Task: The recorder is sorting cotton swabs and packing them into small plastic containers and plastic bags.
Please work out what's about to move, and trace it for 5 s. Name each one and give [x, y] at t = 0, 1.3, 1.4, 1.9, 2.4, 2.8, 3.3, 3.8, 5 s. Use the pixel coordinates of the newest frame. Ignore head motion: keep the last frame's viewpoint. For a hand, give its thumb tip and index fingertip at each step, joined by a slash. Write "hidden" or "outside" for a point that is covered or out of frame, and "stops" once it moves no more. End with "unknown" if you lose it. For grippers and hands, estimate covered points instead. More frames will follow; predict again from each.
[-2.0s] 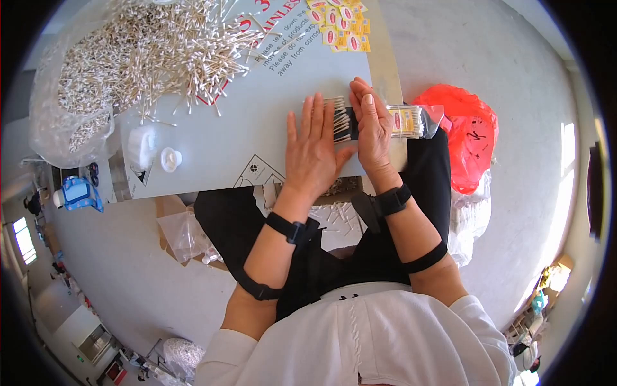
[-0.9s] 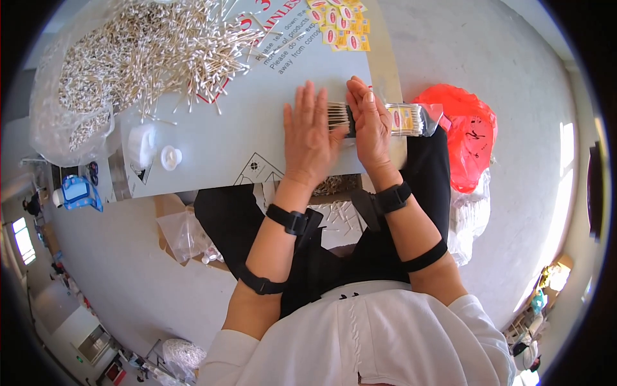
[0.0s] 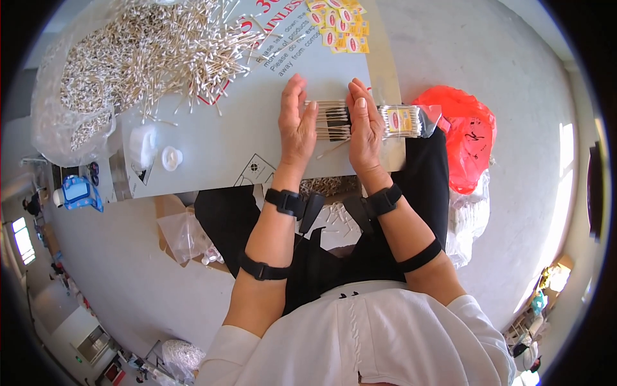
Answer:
left hand: [314, 100]/[299, 76] [316, 111]/[311, 95] [313, 101]/[302, 80] [334, 151]/[321, 100] [326, 112]/[303, 82] [298, 95]/[291, 83] [286, 49]/[285, 44] [320, 98]/[323, 97] [342, 148]/[322, 105]

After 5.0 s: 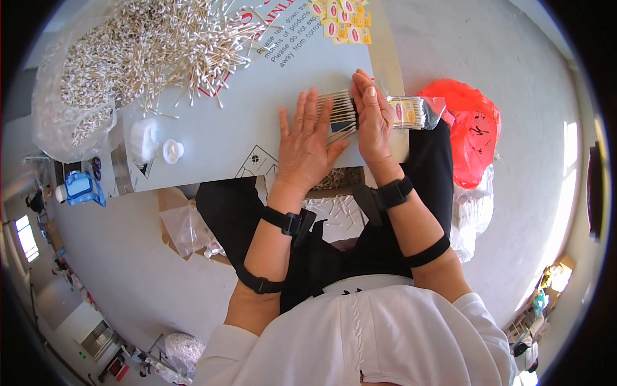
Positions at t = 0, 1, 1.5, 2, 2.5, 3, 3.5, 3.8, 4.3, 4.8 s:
left hand: [343, 140]/[322, 97] [300, 92]/[283, 71] [290, 104]/[275, 77] [340, 146]/[319, 97] unknown
right hand: [372, 87]/[358, 74] [355, 86]/[344, 73] [366, 91]/[355, 78] [355, 126]/[354, 122] [353, 126]/[352, 124] [353, 121]/[352, 116] [352, 124]/[352, 119] [353, 129]/[356, 122] [352, 132]/[354, 123] [351, 121]/[351, 109]

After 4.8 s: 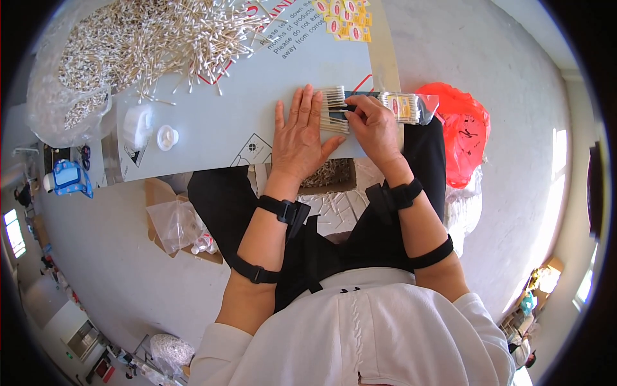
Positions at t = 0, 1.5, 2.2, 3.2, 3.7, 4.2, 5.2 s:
bunch of cotton swabs: [331, 109] [330, 113] [332, 113] [333, 119] [352, 109] stops
single cotton swab: hidden [329, 90] [324, 84] [310, 69] stops
right hand: [348, 115]/[349, 103] [348, 99]/[344, 88] [339, 77]/[344, 79] [356, 102]/[353, 84] [370, 93]/[365, 79] [376, 118]/[377, 103] [371, 97]/[366, 79]

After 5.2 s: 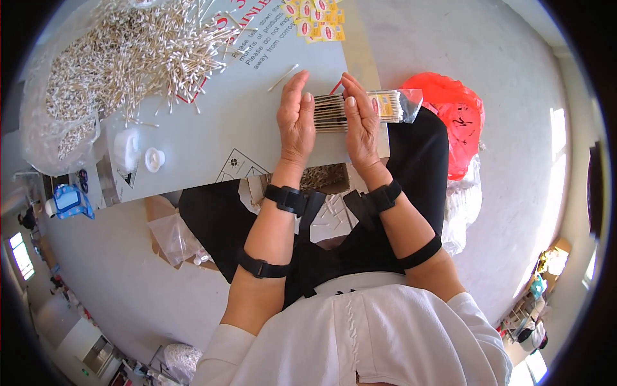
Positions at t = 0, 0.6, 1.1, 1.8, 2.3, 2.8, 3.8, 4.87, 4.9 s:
bunch of cotton swabs: [330, 113] [323, 114] [326, 115] [334, 114] [325, 117] [319, 121] [317, 124] [327, 118] [327, 119]
left hand: [313, 93]/[313, 78] [303, 114]/[301, 93] [317, 131]/[312, 110] [340, 138]/[320, 95] [303, 114]/[300, 98] [303, 112]/[303, 109] [299, 110]/[303, 108] [330, 127]/[317, 90] [328, 126]/[317, 90]
right hand: [347, 99]/[342, 80] [341, 104]/[337, 85] [341, 103]/[337, 84] [350, 98]/[342, 81] [348, 98]/[342, 81] [328, 108]/[325, 102] [332, 114]/[327, 110] [344, 93]/[338, 78] [343, 91]/[338, 76]

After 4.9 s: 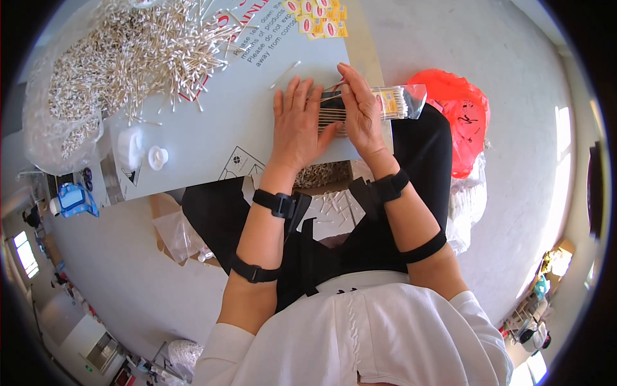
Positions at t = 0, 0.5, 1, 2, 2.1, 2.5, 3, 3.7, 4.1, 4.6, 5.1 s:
left hand: [331, 122]/[320, 87] [324, 102]/[323, 99] [322, 104]/[324, 103] [321, 126]/[319, 104] [316, 126]/[315, 106] [312, 117]/[311, 114] [309, 114]/[311, 113] [318, 112]/[313, 91] [313, 95]/[310, 76] [330, 108]/[313, 77] [333, 129]/[327, 89]
right hand: [346, 88]/[340, 73] [359, 89]/[354, 73] [356, 92]/[348, 77] [346, 97]/[341, 82] [346, 97]/[340, 82] [346, 97]/[341, 83] [345, 96]/[340, 84] [354, 100]/[346, 84] [351, 90]/[344, 75] [355, 91]/[353, 72] [357, 128]/[348, 93]

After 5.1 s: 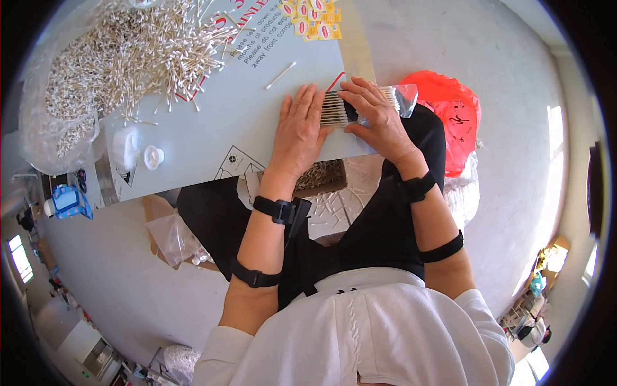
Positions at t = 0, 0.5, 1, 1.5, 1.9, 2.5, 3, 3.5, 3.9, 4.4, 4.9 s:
bunch of cotton swabs: [331, 109] [334, 108] [335, 107] [344, 106] [351, 106] [352, 106] [349, 106] [360, 103] hidden hidden hidden
clear swab bag with yellow label: [394, 98] [391, 100] [384, 102] [371, 103] [371, 104] [377, 101] [383, 101] [395, 98] [400, 99] [416, 98] [413, 100]
left hand: [328, 129]/[322, 90] [338, 128]/[327, 93] [344, 130]/[328, 91] unknown
right hand: [351, 128]/[342, 94] [348, 122]/[340, 99] [352, 152]/[348, 110] [372, 105]/[370, 81] [372, 106]/[368, 83] [370, 106]/[370, 82] [382, 89]/[379, 80] [380, 90]/[375, 80] [383, 95]/[386, 86] [378, 96]/[380, 87] [389, 94]/[389, 84]

